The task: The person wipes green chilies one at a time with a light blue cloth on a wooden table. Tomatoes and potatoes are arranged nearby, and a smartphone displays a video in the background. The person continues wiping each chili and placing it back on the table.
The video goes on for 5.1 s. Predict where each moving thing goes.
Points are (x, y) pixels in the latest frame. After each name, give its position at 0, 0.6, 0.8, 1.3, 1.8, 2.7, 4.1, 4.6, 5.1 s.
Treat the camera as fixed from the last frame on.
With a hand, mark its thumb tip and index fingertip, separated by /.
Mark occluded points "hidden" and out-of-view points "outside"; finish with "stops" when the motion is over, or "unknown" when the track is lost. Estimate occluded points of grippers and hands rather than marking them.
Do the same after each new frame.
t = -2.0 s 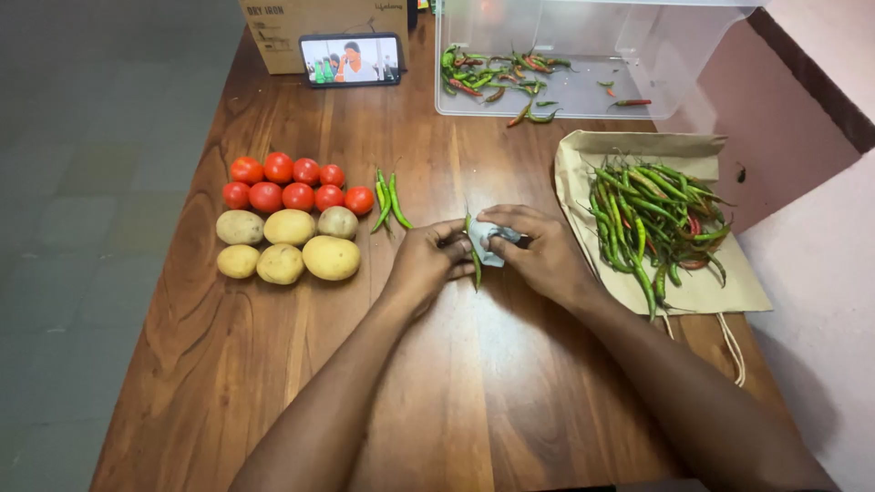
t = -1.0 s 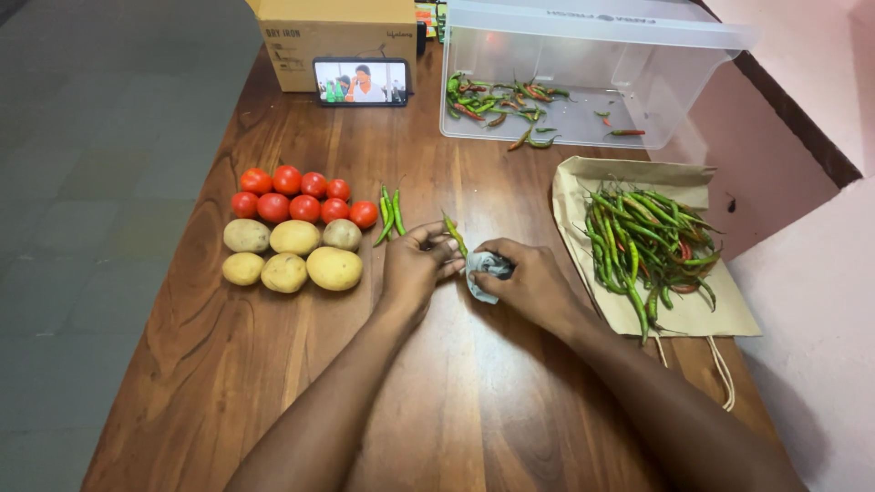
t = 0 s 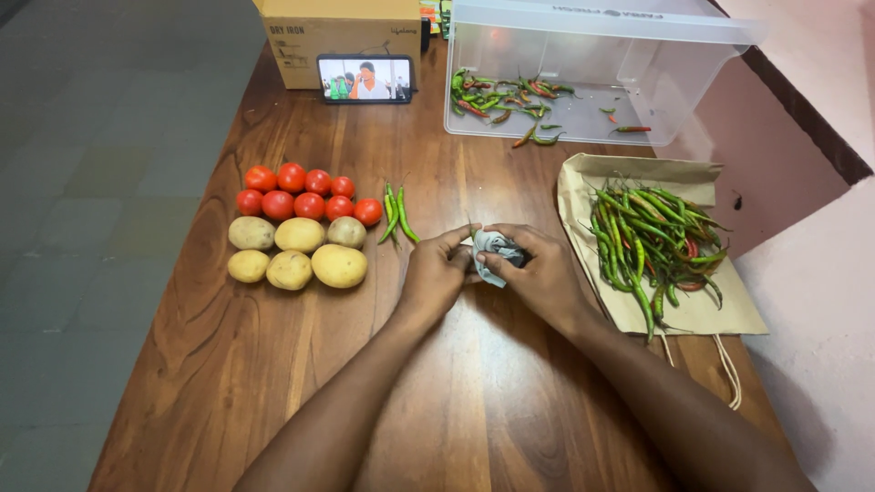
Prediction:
light blue cloth: (494, 256) (491, 259) (491, 257) (500, 252) (505, 253) (512, 245) stops
yellowish green chili: (473, 235) (470, 236) (469, 236) (466, 237) (428, 183) (426, 208) stops
left hand: (472, 247)/(483, 225) (477, 245)/(477, 251) (474, 242)/(476, 246) (443, 218)/(450, 229) (419, 172)/(424, 167) (406, 167)/(409, 169) (423, 189)/(422, 190) stops
right hand: (483, 258)/(487, 231) (484, 269)/(491, 241) (484, 267)/(491, 241) (490, 264)/(493, 240) (493, 261)/(495, 242) (503, 256)/(504, 238) stops

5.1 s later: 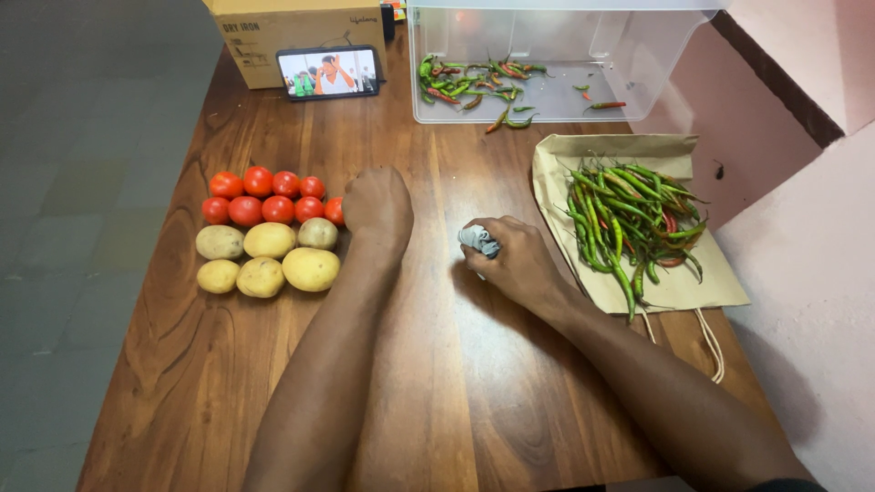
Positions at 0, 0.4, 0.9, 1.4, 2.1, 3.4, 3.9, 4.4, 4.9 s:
light blue cloth: (479, 241) (470, 241) (457, 247) (458, 247) hidden (466, 249) (466, 246) (464, 233) (454, 255)
long green chili: hidden hidden hidden hidden (579, 219) (439, 234) (427, 221) (439, 243) (432, 223)
left hand: (386, 190)/(387, 192) (428, 168)/(434, 167) (631, 246)/(623, 251) (627, 248)/(640, 247) (554, 208)/(560, 189) (424, 219)/(423, 212) (424, 218)/(427, 209) (430, 228)/(440, 212) (426, 226)/(428, 206)
right hand: (467, 252)/(468, 231) (463, 254)/(463, 230) (451, 262)/(451, 235) (456, 260)/(452, 232) (488, 214)/(489, 198) (451, 250)/(449, 230) (454, 250)/(450, 227) (460, 232)/(467, 211) (455, 257)/(448, 237)

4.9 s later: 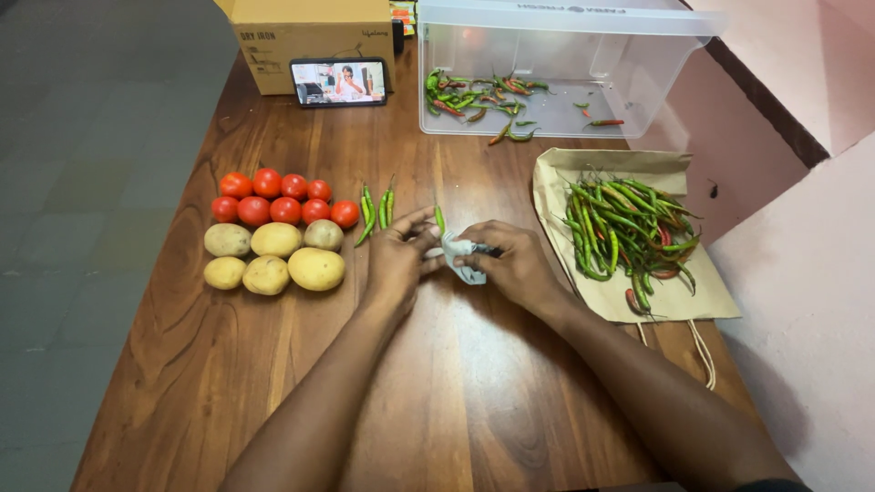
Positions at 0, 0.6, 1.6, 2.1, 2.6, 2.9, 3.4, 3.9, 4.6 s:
light blue cloth: (463, 257) (471, 255) (475, 244) (468, 245) stops
long green chili: (442, 227) (448, 226) (458, 223) (443, 234) (446, 243) (450, 242) (451, 246) (460, 250) (458, 244)
left hand: (436, 229)/(438, 210) (443, 232)/(446, 221) (456, 235)/(460, 226) (454, 241)/(454, 223) (448, 233)/(454, 221) (448, 234)/(446, 233) (449, 234)/(444, 233) (452, 244)/(457, 231) (449, 236)/(453, 233)
right hand: (464, 259)/(458, 240) (466, 248)/(470, 244) (474, 239)/(478, 213) (457, 272)/(461, 224) (473, 242)/(470, 218) (475, 242)/(472, 217) (477, 240)/(472, 220) (479, 236)/(476, 216) (471, 242)/(469, 221)

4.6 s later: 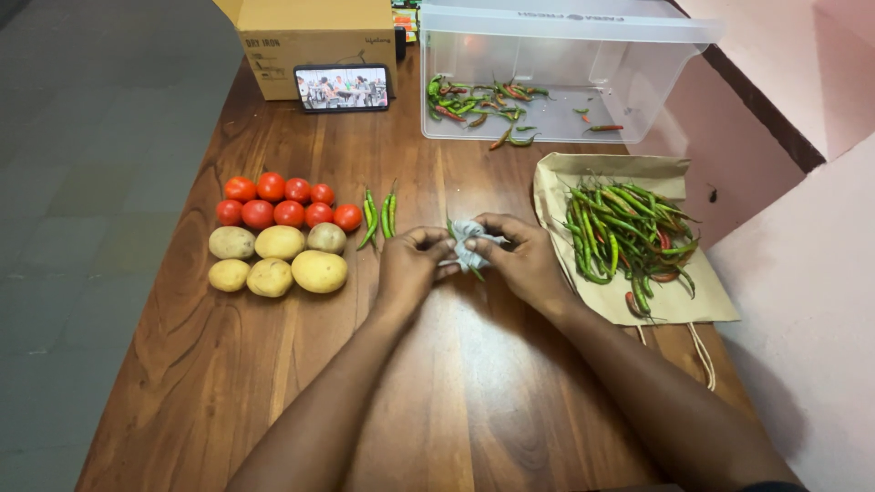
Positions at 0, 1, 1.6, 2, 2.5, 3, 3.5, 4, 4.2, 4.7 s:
light blue cloth: (469, 243) (471, 240) (474, 235) (466, 249) (463, 257) (472, 241) (471, 246) (445, 272) (440, 281) (445, 270)
long green chili: (459, 249) (464, 254) (469, 257) (455, 251) (443, 226) (458, 251) (453, 251) (443, 232) (452, 240) (432, 232)
left hand: (451, 241)/(454, 237) (451, 242)/(458, 226) (455, 246)/(459, 229) (443, 240)/(449, 226) (437, 230)/(439, 216) (453, 242)/(459, 225) (449, 241)/(452, 228) (438, 238)/(439, 226) (442, 238)/(447, 230) (435, 233)/(446, 232)
right hand: (472, 246)/(470, 226) (477, 246)/(475, 223) (484, 235)/(481, 219) (474, 249)/(473, 230) (469, 255)/(466, 240) (479, 240)/(475, 219) (480, 248)/(474, 226) (461, 282)/(447, 264) (465, 292)/(445, 281) (462, 285)/(449, 267)

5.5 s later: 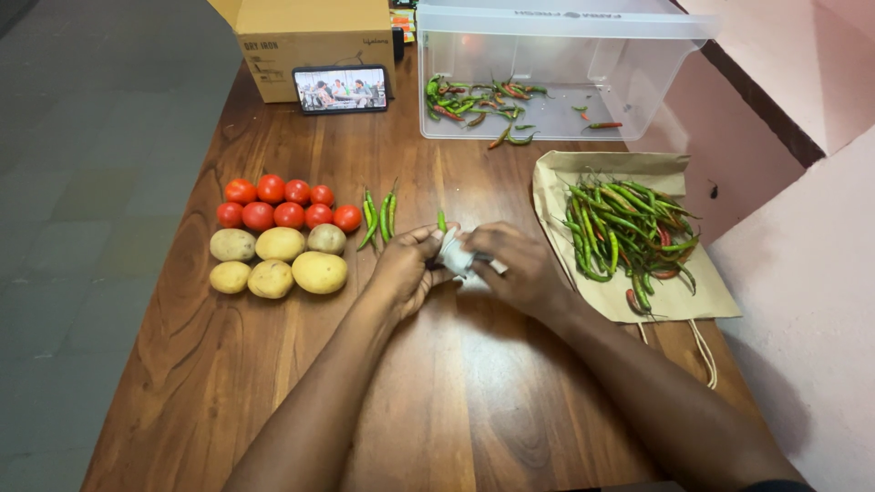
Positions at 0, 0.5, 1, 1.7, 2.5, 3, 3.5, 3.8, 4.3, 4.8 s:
light blue cloth: (457, 256) (451, 264) (454, 256) (460, 255) (479, 230) (482, 235) (480, 239) (467, 243) (477, 241) (476, 246)
long green chili: (443, 225) (433, 227) (434, 224) (438, 232) (466, 257) (460, 235) (466, 246) (464, 221) (463, 245) (458, 238)
left hand: (436, 233)/(454, 230) (425, 221)/(436, 218) (428, 218)/(438, 212) (431, 222)/(441, 218) (459, 244)/(465, 225) (463, 257)/(463, 216) (470, 271)/(465, 226) (468, 268)/(463, 220) (471, 268)/(465, 225) (468, 260)/(460, 220)
right hand: (466, 263)/(462, 242) (459, 276)/(454, 259) (462, 269)/(458, 251) (466, 264)/(464, 244) (483, 236)/(483, 216) (483, 232)/(482, 210) (482, 234)/(477, 216) (480, 251)/(468, 237) (482, 237)/(477, 217) (480, 238)/(471, 221)

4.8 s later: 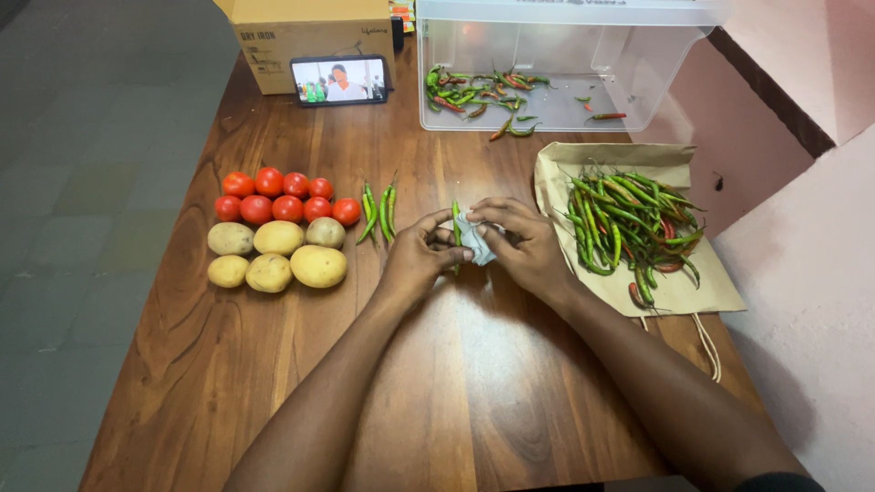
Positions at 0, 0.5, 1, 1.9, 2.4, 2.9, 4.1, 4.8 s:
light blue cloth: (474, 239) (482, 227) (476, 240) (480, 225) (473, 225) (461, 246) (463, 235) (449, 258)
long green chili: (457, 231) (461, 236) (459, 216) (467, 238) (473, 251) (441, 225) (463, 254) (447, 225)
left hand: (466, 254)/(459, 213) (472, 258)/(462, 215) (467, 257)/(458, 215) (464, 260)/(466, 224) (448, 243)/(462, 224) (442, 225)/(449, 216) (446, 238)/(457, 224) (438, 225)/(444, 215)
right hand: (478, 231)/(469, 214) (479, 234)/(482, 206) (475, 245)/(471, 221) (479, 232)/(480, 208) (479, 237)/(471, 218) (470, 260)/(455, 244) (472, 248)/(465, 224) (461, 275)/(450, 255)

